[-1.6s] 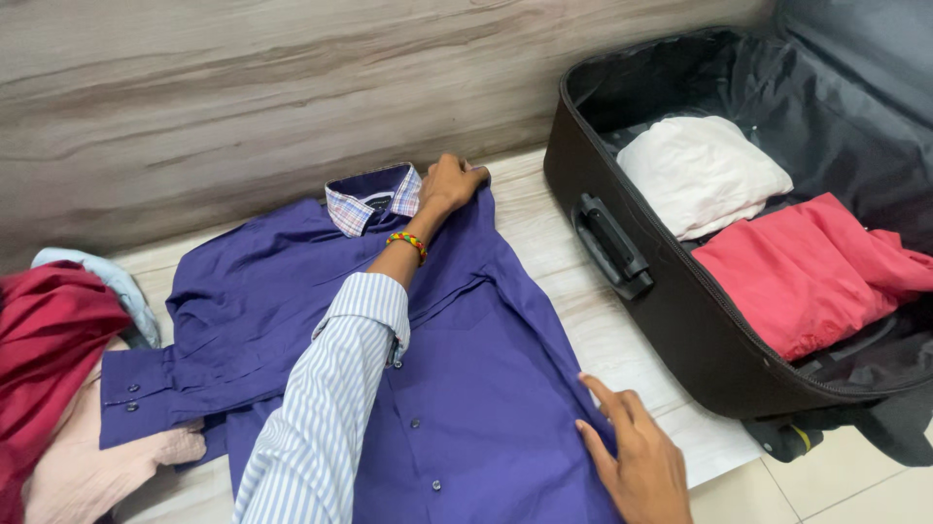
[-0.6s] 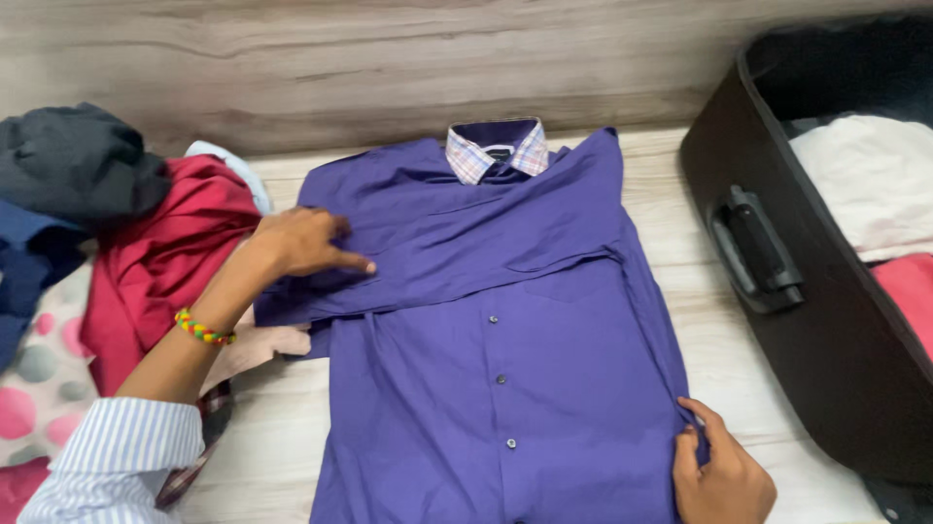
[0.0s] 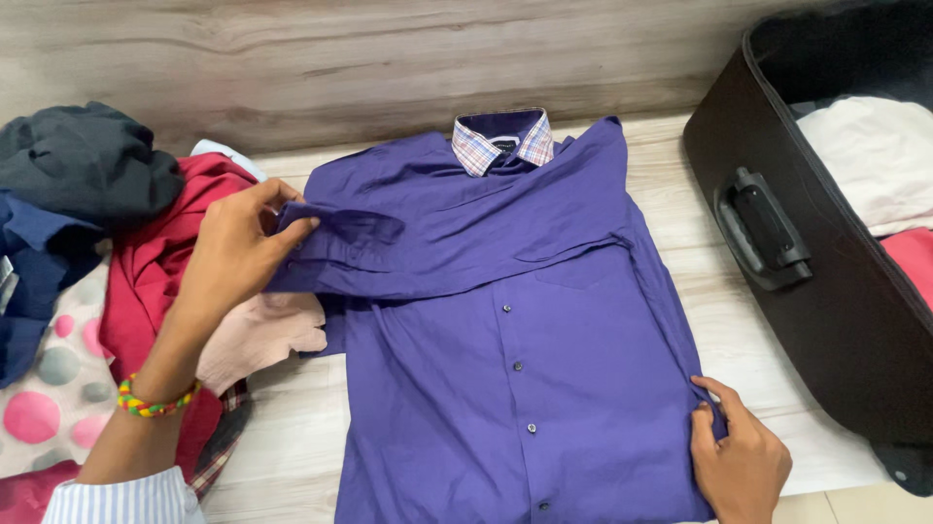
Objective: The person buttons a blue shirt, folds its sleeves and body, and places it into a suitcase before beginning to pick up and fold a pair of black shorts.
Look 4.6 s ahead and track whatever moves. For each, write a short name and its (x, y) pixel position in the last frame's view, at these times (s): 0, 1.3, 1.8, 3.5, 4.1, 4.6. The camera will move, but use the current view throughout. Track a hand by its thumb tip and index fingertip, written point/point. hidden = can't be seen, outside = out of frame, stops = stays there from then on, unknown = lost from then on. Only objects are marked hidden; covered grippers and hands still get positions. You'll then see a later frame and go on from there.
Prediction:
blue-purple button shirt: (510, 327) (543, 327) (551, 334) (528, 327) (529, 312) (500, 267)
left hand: (317, 226)/(303, 208) (572, 296)/(579, 236) (377, 301)/(348, 267) outside (318, 203)/(313, 192) (296, 180)/(273, 169)
right hand: (704, 409)/(701, 379) (673, 413)/(689, 366) (663, 406)/(681, 346) (597, 358)/(612, 298) (371, 190)/(328, 152) (385, 158)/(360, 143)

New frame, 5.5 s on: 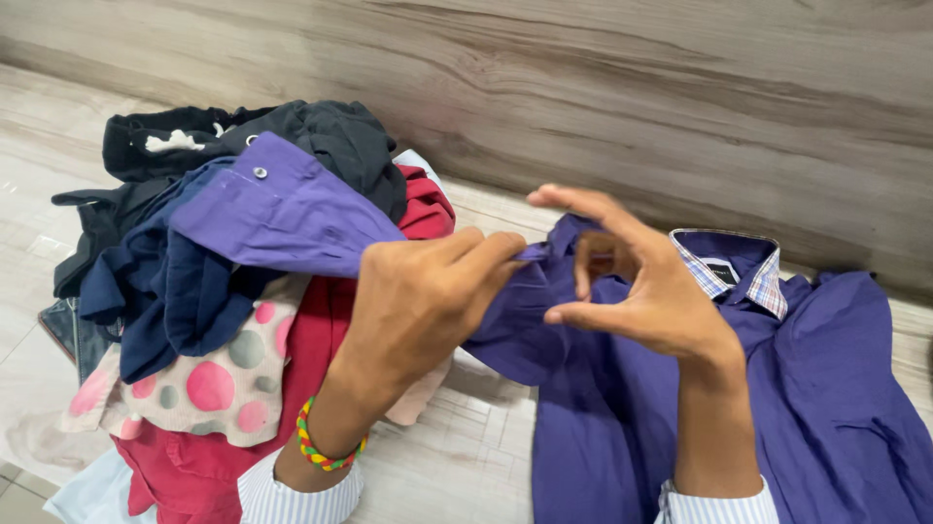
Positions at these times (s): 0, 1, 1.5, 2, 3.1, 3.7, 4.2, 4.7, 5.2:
blue-purple button shirt: (700, 408) (688, 402) (671, 407) (668, 404) (661, 419) (643, 413) stops
left hand: (515, 265)/(507, 248) (436, 231)/(412, 183) (518, 253)/(533, 196) (520, 226)/(502, 202) (531, 237)/(532, 219) (543, 252)/(548, 220) (539, 257)/(551, 222) (532, 258)/(546, 234) (534, 262)/(541, 241)
right hand: (560, 314)/(554, 209) (654, 206)/(662, 170) (590, 253)/(589, 213) (608, 247)/(608, 211) (581, 253)/(605, 245) (581, 252)/(588, 225) (568, 249)/(579, 231) (571, 248)/(580, 231) (558, 254)/(566, 243)

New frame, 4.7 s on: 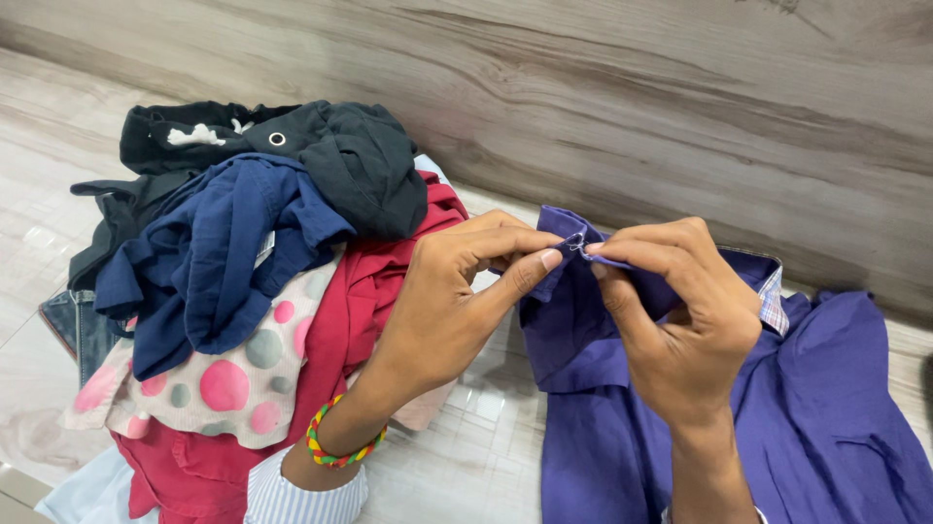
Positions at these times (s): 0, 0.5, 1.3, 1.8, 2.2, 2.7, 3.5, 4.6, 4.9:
blue-purple button shirt: (656, 429) (654, 430) (659, 427) (673, 425) (669, 424) (662, 428) (730, 465) (686, 489) outside
left hand: (554, 267)/(568, 244) (555, 272)/(562, 252) (571, 285)/(568, 252) (567, 286)/(572, 258) (567, 273)/(570, 249) (568, 279)/(585, 250) (608, 328)/(625, 304) (515, 321)/(513, 308) (581, 336)/(581, 313)
right hand: (592, 260)/(603, 244) (578, 265)/(589, 255) (580, 266)/(591, 237) (588, 288)/(603, 255) (595, 274)/(607, 248) (601, 273)/(615, 244) (643, 340)/(646, 279) outside (874, 509)/(900, 499)

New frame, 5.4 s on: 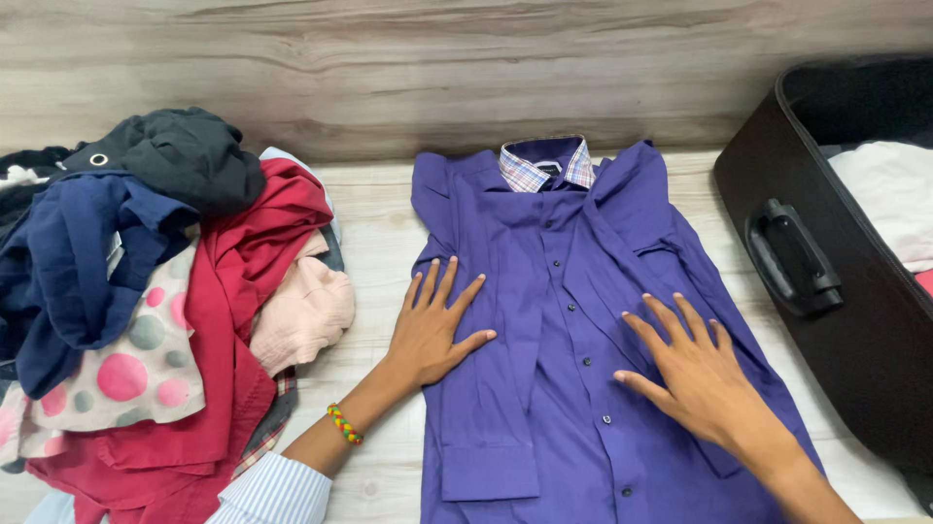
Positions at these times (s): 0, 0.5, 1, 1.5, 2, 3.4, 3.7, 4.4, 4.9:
blue-purple button shirt: (576, 342) (568, 366) (566, 352) (537, 362) (542, 356) (551, 312) (536, 331) (533, 349) (528, 344)
left hand: (494, 333)/(480, 271) (474, 344)/(468, 281) (471, 429)/(455, 369) (499, 443)/(453, 363) (390, 449)/(340, 429) (481, 425)/(478, 357) (398, 461)/(424, 408) (382, 283)/(365, 252) (506, 294)/(491, 239)
right hand: (618, 383)/(621, 318) (626, 401)/(634, 335) (633, 511)/(653, 424) (624, 321)/(633, 266) outside (665, 422)/(680, 361) (676, 469)/(675, 419) (669, 298)/(684, 262) (577, 431)/(565, 374)

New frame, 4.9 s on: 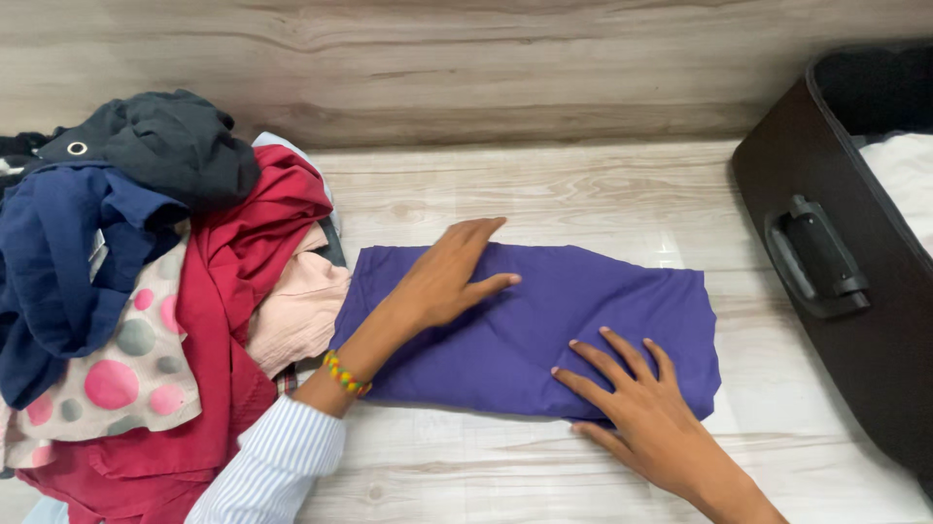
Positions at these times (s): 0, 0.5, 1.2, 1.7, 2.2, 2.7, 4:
blue-purple button shirt: (532, 329) (590, 361) (673, 405) (591, 336) (594, 359) (893, 296) outside
left hand: (508, 277)/(492, 219) (564, 322)/(547, 309) (574, 406)/(505, 357) (567, 294)/(514, 228) (573, 346)/(538, 282) (764, 298)/(773, 174) (732, 281)/(772, 233)
right hand: (584, 418)/(571, 359) (683, 372)/(705, 382) (776, 509)/(837, 417) (655, 307)/(706, 277) (641, 364)/(673, 329) outside outside

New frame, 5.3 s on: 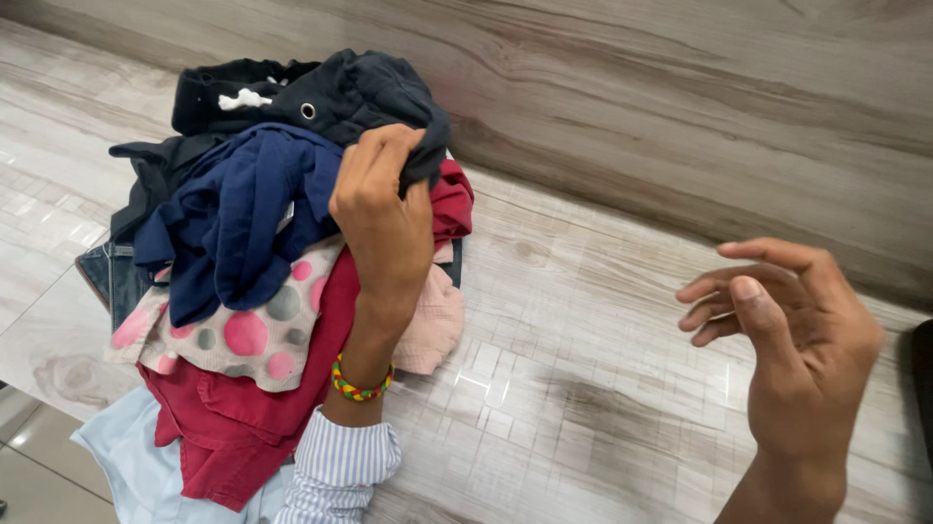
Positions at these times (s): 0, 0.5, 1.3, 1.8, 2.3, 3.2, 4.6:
black drawstring shorts: (335, 105) (596, 201) (761, 290) (885, 357) (882, 371) (873, 372) (877, 377)
pile of mixed clothes: (270, 306) (270, 306) (258, 257) (466, 286) stops
left hand: (428, 157)/(425, 134) (722, 428)/(753, 408) (424, 191)/(421, 152) (614, 322)/(615, 189) (824, 338)/(841, 306) (905, 327)/(883, 258) (836, 246)/(831, 238)
right hand: (738, 272)/(730, 246) (744, 287)/(744, 207) unknown

